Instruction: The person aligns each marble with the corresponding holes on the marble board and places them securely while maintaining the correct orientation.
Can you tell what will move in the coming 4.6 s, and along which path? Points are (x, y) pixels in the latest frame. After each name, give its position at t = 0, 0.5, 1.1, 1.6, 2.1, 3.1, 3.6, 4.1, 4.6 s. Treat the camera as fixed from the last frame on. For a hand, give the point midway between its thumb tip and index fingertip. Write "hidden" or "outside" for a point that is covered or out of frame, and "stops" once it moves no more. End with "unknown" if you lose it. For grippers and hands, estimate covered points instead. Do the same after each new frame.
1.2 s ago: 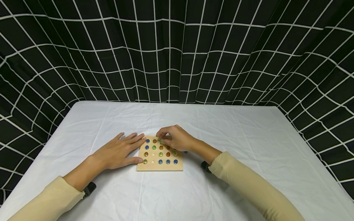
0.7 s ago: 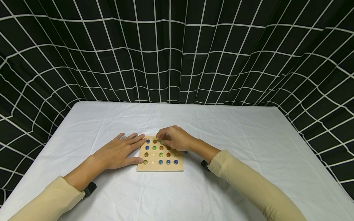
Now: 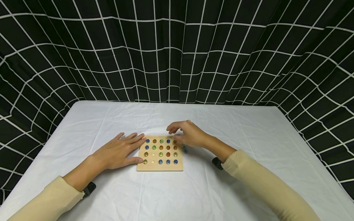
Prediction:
green glass marble: (184, 148) (184, 148) (184, 148) (184, 148) (184, 148) (179, 145) (171, 148) (159, 151) (154, 154)
right hand: (173, 135) (185, 141) (186, 144) (186, 146) (185, 146) (180, 142) (172, 146) (160, 150) (155, 153)

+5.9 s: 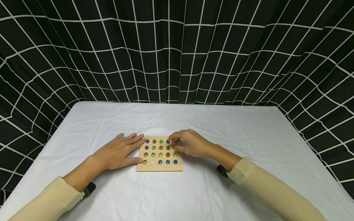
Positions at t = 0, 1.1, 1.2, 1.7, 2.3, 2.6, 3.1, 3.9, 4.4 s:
light blue glass marble: hidden (184, 153) (184, 153) (183, 151) (178, 151) (173, 150) (166, 153) (153, 161) hidden
right hand: (174, 146) (186, 151) (186, 151) (185, 150) (179, 149) (175, 148) (166, 151) (154, 160) unknown

